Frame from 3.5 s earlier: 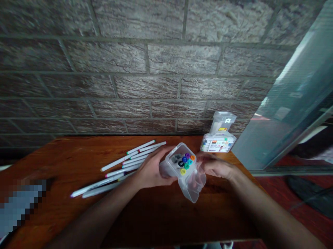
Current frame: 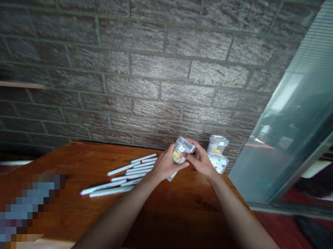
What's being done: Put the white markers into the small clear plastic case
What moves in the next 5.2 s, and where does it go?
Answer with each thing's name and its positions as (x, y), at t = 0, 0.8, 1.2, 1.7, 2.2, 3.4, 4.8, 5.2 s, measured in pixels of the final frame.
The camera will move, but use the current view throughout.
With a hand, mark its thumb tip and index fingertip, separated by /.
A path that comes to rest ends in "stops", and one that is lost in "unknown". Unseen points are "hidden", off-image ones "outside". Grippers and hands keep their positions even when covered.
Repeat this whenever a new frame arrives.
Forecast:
small clear plastic marker case with hinged lid: (181, 154) (170, 182) (170, 185) (171, 186) (174, 185) (173, 176) stops
left hand: (187, 163)/(180, 146) (174, 175)/(171, 156) (175, 177)/(172, 156) (175, 179)/(173, 157) (176, 185)/(174, 158) (175, 174)/(170, 152) (179, 182)/(172, 159) (178, 182)/(171, 158)
right hand: (183, 153)/(184, 140) (176, 171)/(176, 154) (176, 173)/(177, 159) (177, 175)/(179, 163) (181, 168)/(181, 157) (177, 174)/(181, 153) (177, 180)/(178, 157) (177, 181)/(178, 158)

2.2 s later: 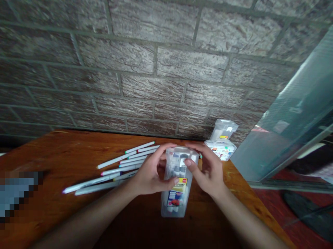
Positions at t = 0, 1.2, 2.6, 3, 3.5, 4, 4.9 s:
small clear plastic marker case with hinged lid: (177, 182) (176, 171) (179, 171) (179, 171) (179, 171) (179, 171) (176, 171)
left hand: (180, 181)/(177, 148) (179, 169)/(171, 141) (184, 180)/(174, 149) (184, 180)/(174, 149) (184, 180)/(175, 150) (182, 175)/(174, 150) (177, 168)/(172, 145)
right hand: (185, 160)/(186, 147) (182, 170)/(186, 142) (183, 178)/(183, 148) (183, 179)/(183, 148) (182, 181)/(183, 149) (179, 178)/(183, 150) (175, 171)/(182, 143)

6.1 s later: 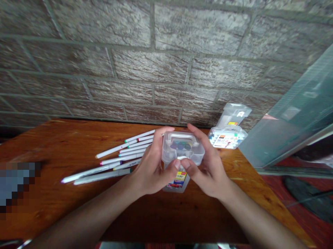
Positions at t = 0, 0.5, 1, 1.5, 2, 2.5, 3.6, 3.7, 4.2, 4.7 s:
left hand: (184, 163)/(175, 131) (180, 161)/(175, 130) (178, 159)/(175, 130) (177, 159)/(175, 129) (179, 161)/(176, 129) (177, 159)/(175, 130) (178, 156)/(175, 130) (179, 158)/(175, 129) (176, 158)/(175, 129) (184, 165)/(176, 128)

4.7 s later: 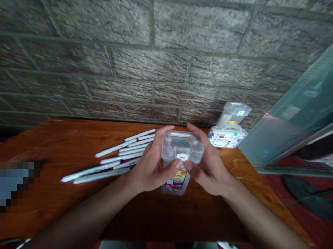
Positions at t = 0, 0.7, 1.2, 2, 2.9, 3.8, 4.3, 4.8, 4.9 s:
small clear plastic marker case with hinged lid: (180, 162) (180, 166) (181, 167) (182, 166) (177, 167) (178, 142) (178, 138) (176, 134) (176, 134)
left hand: (183, 164)/(175, 127) (183, 161)/(177, 133) (186, 160)/(179, 138) (183, 170)/(177, 132) (171, 150)/(171, 130) (170, 134)/(175, 135) (171, 136)/(176, 135) (172, 135)/(173, 135) (172, 135)/(173, 135)
right hand: (182, 164)/(187, 126) (180, 161)/(186, 135) (182, 161)/(185, 138) (179, 165)/(187, 131) (184, 157)/(188, 127) (182, 145)/(179, 136) (185, 141)/(181, 130) (182, 148)/(180, 130) (176, 154)/(179, 130)

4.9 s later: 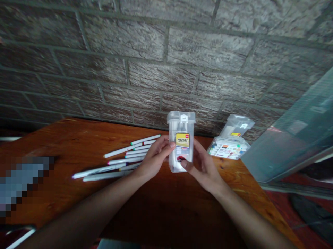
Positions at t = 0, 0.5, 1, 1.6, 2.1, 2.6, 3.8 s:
left hand: (178, 142)/(178, 142) (179, 144)/(178, 140) (178, 144)/(183, 138) (182, 152)/(183, 139) (180, 148)/(185, 141) (182, 149)/(183, 137) (182, 153)/(181, 135)
right hand: (181, 161)/(184, 138) (172, 173)/(186, 136) (172, 174)/(185, 137) (175, 167)/(183, 144) (177, 163)/(183, 147) (179, 161)/(187, 138) (185, 156)/(186, 137)

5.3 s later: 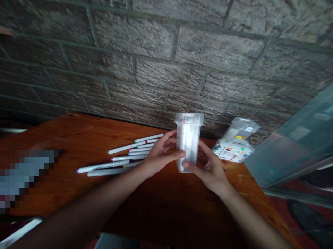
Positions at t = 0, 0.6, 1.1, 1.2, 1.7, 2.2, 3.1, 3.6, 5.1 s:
left hand: (187, 152)/(182, 132) (186, 150)/(184, 135) (187, 152)/(187, 138) (186, 152)/(185, 137) (185, 148)/(183, 138) (186, 149)/(183, 139) (185, 151)/(183, 137) (186, 153)/(184, 138) (187, 155)/(182, 140)
right hand: (183, 164)/(189, 137) (181, 167)/(187, 140) (185, 166)/(187, 144) (185, 165)/(187, 143) (187, 160)/(190, 142) (189, 158)/(190, 141) (187, 158)/(189, 142) (189, 157)/(190, 139) (182, 164)/(187, 140)

